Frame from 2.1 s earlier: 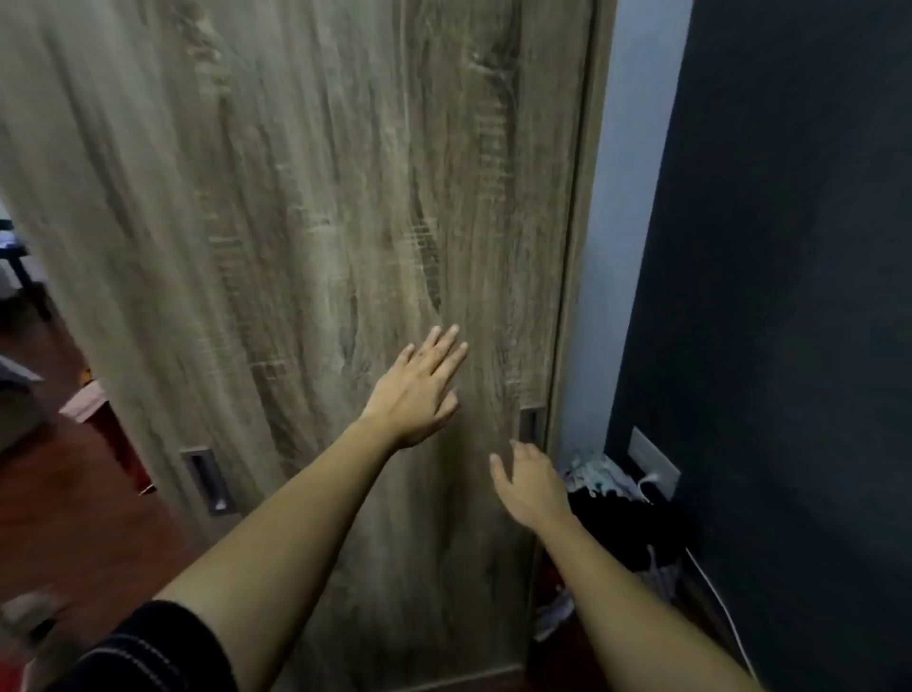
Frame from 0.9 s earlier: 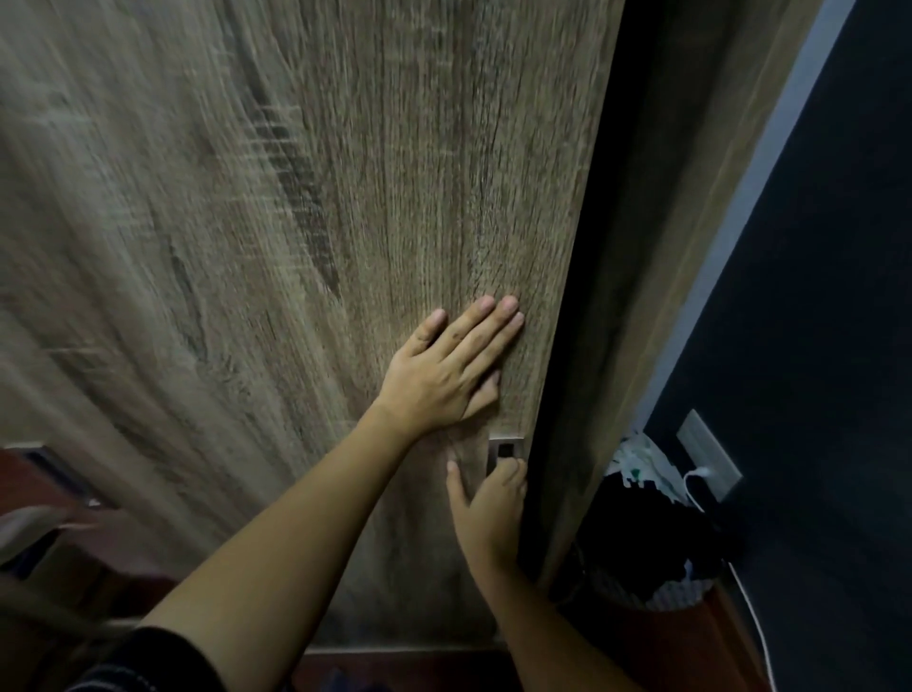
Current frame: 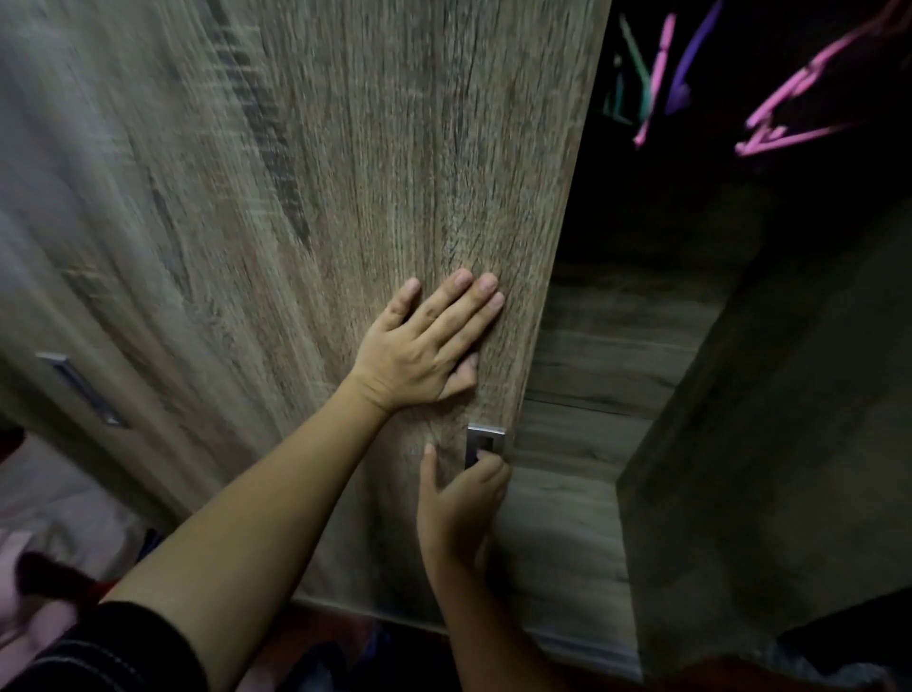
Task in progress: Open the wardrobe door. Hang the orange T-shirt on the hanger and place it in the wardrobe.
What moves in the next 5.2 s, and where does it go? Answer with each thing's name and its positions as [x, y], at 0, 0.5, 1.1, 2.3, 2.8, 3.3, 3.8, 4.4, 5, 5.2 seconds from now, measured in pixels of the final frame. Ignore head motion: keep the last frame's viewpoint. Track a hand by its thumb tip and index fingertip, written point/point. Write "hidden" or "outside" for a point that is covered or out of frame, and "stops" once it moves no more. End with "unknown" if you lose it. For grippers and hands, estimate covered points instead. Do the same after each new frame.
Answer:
wooden sliding wardrobe door: [228, 243] [98, 242] [46, 248] [13, 115] stops
orange T-shirt: hidden hidden hidden outside outside outside [446, 660] [680, 555] [584, 687] [541, 620]
left hand: [471, 344]/[494, 284] [353, 323]/[357, 264] [327, 325]/[329, 257] outside outside outside [242, 202]/[188, 202] [628, 512]/[542, 344] [602, 220]/[586, 311] [500, 240]/[499, 292]
right hand: [423, 441]/[463, 452] [330, 428]/[373, 436] [333, 461]/[366, 433] outside unknown

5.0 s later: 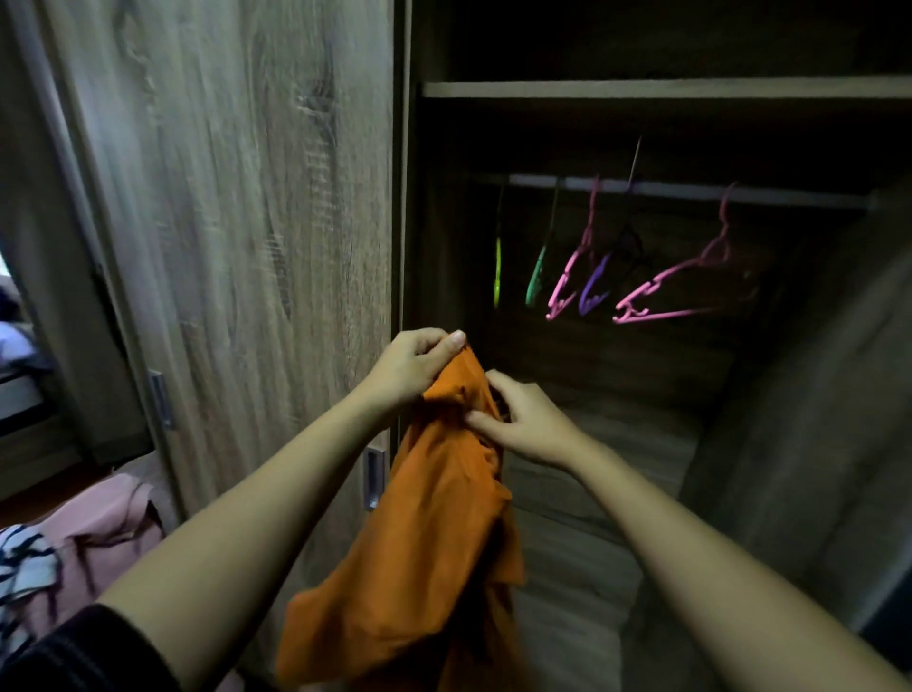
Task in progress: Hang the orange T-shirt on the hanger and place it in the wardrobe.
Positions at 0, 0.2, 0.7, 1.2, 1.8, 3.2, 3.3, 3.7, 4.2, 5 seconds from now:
orange T-shirt: [428, 549] [423, 534] [496, 508] [475, 523] [534, 516] [509, 516] [505, 512] [518, 495] [594, 458] [587, 430]
lime green hanger: [497, 264] [497, 264] [497, 264] [497, 264] [497, 264] [497, 264] [497, 264] [497, 264] [497, 264] [491, 228]
left hand: [459, 331]/[452, 365] [430, 336]/[437, 364] [444, 371]/[447, 371] [479, 423]/[468, 430] [444, 377]/[440, 383] [446, 325]/[444, 325] [457, 327]/[458, 327] [439, 324]/[440, 334] [485, 247]/[471, 245] [492, 245]/[482, 240]
right hand: [467, 407]/[466, 395] [483, 387]/[465, 391] [489, 371]/[497, 354] [539, 347]/[522, 351] [606, 352]/[603, 377] [645, 410]/[634, 401] [646, 409]/[633, 410] [597, 354]/[595, 356] [566, 304]/[565, 311] [576, 306]/[572, 308]

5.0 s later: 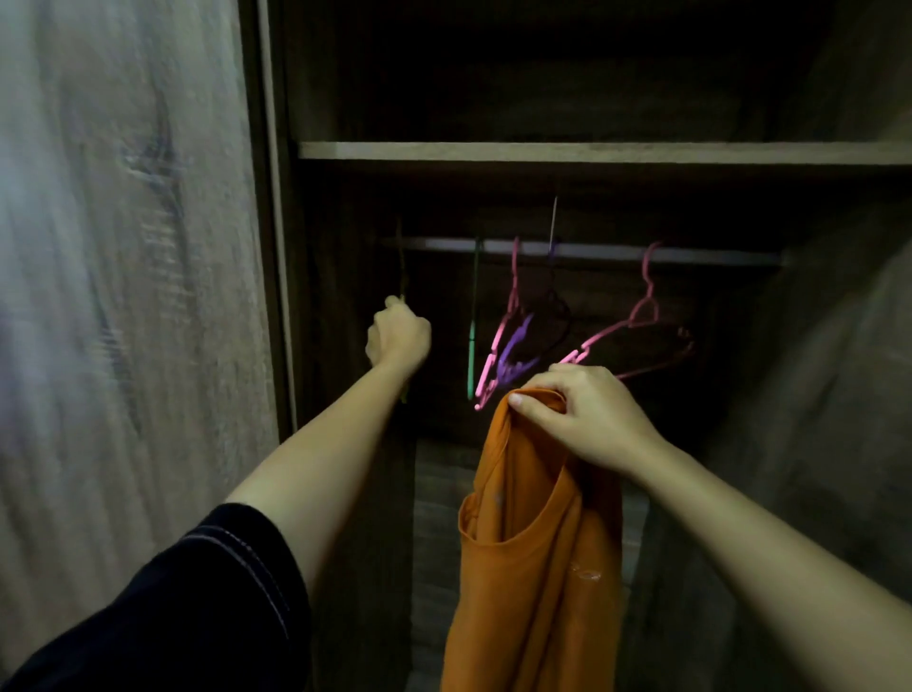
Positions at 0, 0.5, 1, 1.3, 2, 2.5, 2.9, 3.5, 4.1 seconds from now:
orange T-shirt: [539, 571] outside outside [545, 673] outside outside outside outside outside
lime green hanger: [403, 300] [351, 464] [338, 524] [328, 525] [421, 524] [417, 496] [520, 474] [488, 513] [426, 480]
left hand: [405, 320]/[394, 314] [327, 480]/[317, 496] [238, 576]/[228, 596] [210, 578]/[202, 587] [339, 571]/[338, 571] [404, 673]/[386, 602] [358, 669]/[355, 622] [403, 533]/[399, 478] [341, 514]/[322, 468]
right hand: [508, 401]/[504, 400] [516, 517]/[505, 542] [546, 511]/[545, 518] [577, 485]/[539, 457] [424, 495]/[428, 463] [418, 448]/[435, 424] [537, 436]/[540, 409] [497, 464]/[500, 476] [518, 489]/[533, 501]

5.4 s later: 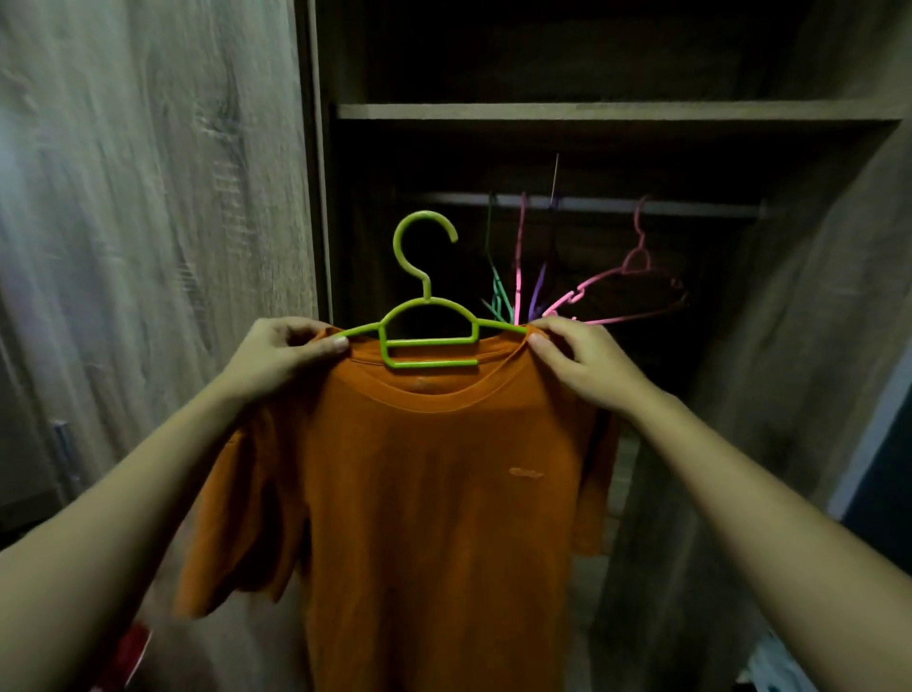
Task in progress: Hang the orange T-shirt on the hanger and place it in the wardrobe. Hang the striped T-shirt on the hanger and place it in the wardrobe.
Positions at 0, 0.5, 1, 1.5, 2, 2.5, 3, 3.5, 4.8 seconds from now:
orange T-shirt: [435, 521] [441, 528] [452, 518] [404, 507] [363, 474] [451, 385] [463, 362] [411, 402] hidden
lime green hanger: [429, 332] [449, 338] [472, 323] [412, 343] [401, 280] [429, 227] [434, 230] [416, 238] hidden
left hand: [342, 340]/[347, 337] [356, 381]/[367, 337] [266, 431]/[281, 410] [308, 360]/[283, 381] [359, 319]/[345, 332] [466, 307]/[442, 263] [473, 294]/[469, 280] [400, 360]/[378, 330] outside
right hand: [529, 334]/[518, 331] [535, 334]/[526, 333] [550, 319]/[539, 326] [483, 336]/[481, 323] [372, 298]/[377, 304] [428, 256]/[422, 247] [435, 249]/[429, 259] [424, 269]/[414, 254] outside

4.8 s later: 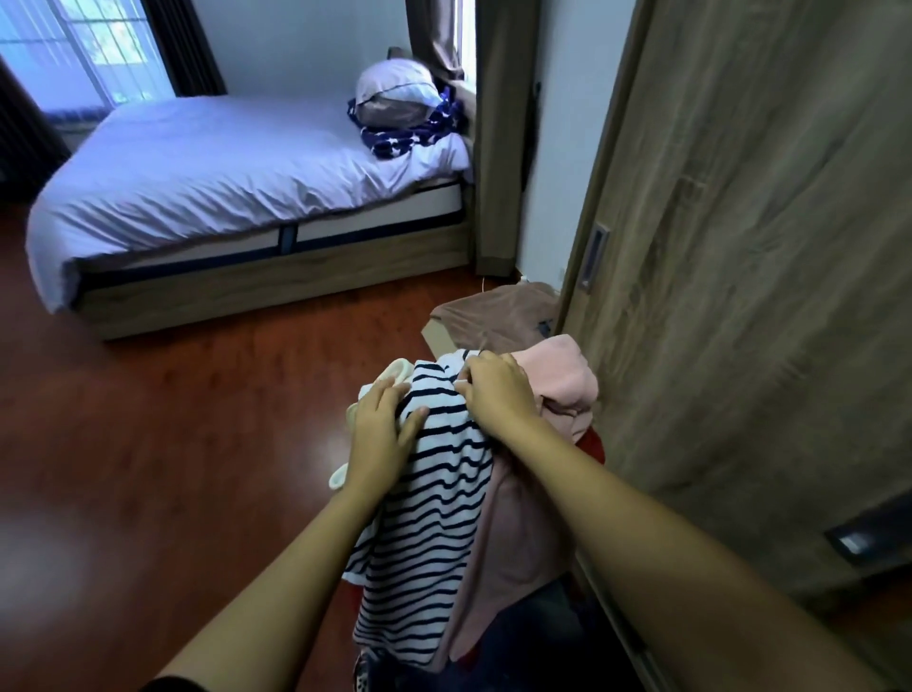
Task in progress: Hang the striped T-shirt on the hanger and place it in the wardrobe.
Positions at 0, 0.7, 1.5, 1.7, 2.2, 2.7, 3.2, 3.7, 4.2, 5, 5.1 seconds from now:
striped collared T-shirt: [425, 499] [446, 538] outside outside outside outside outside outside outside hidden hidden
left hand: [422, 400]/[409, 387] [393, 357]/[400, 346] unknown
right hand: [460, 367]/[467, 367] [562, 334]/[559, 340] unknown

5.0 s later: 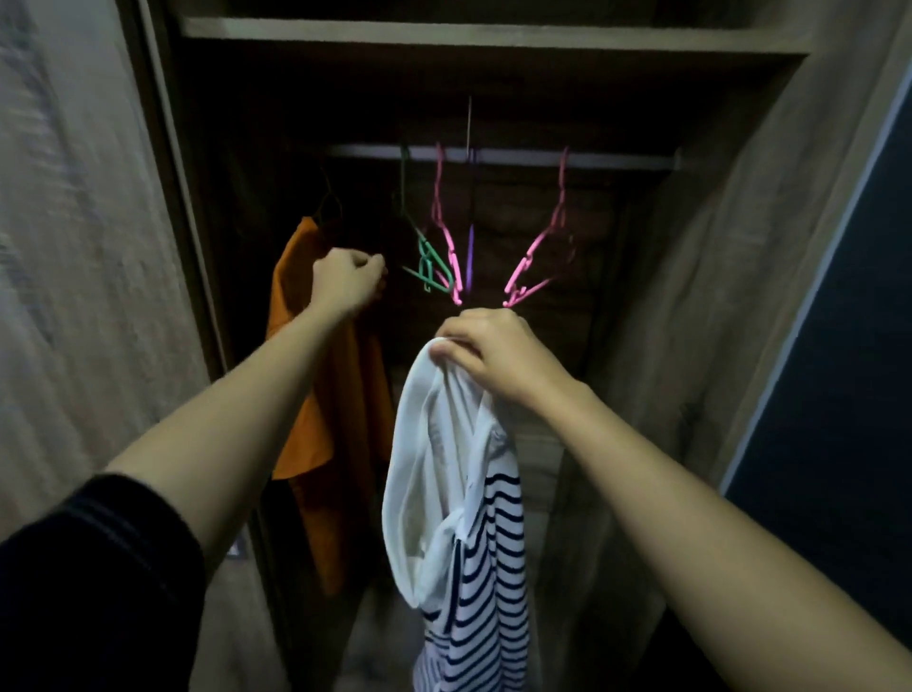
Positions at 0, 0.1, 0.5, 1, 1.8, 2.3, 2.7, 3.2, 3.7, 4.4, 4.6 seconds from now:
striped collared T-shirt: [463, 528] [479, 515] [494, 509] [474, 503] [440, 601] [437, 574] [433, 545] [472, 535] [431, 561] [404, 570] [405, 573]
teal green hanger: [425, 260] [425, 260] [423, 250] [417, 236] [304, 393] [262, 464] [360, 437] [333, 387] [434, 401] [401, 388] [400, 382]
left hand: [380, 248]/[387, 276] [395, 235]/[400, 261] [436, 237]/[406, 238] [435, 251]/[420, 242] [256, 401]/[265, 424] [193, 478]/[203, 505] [303, 454]/[312, 464] [373, 534]/[363, 504] [246, 511]/[271, 496] [311, 417]/[296, 384] [290, 407]/[291, 396]
right hand: [433, 341]/[433, 345] [441, 338]/[443, 342] [472, 326]/[475, 327] [468, 324]/[470, 331] [449, 438]/[436, 447] [484, 428]/[448, 398] [408, 421]/[373, 393] [353, 346]/[393, 361] [452, 374]/[485, 391] [426, 358]/[460, 389] [415, 387]/[453, 374]

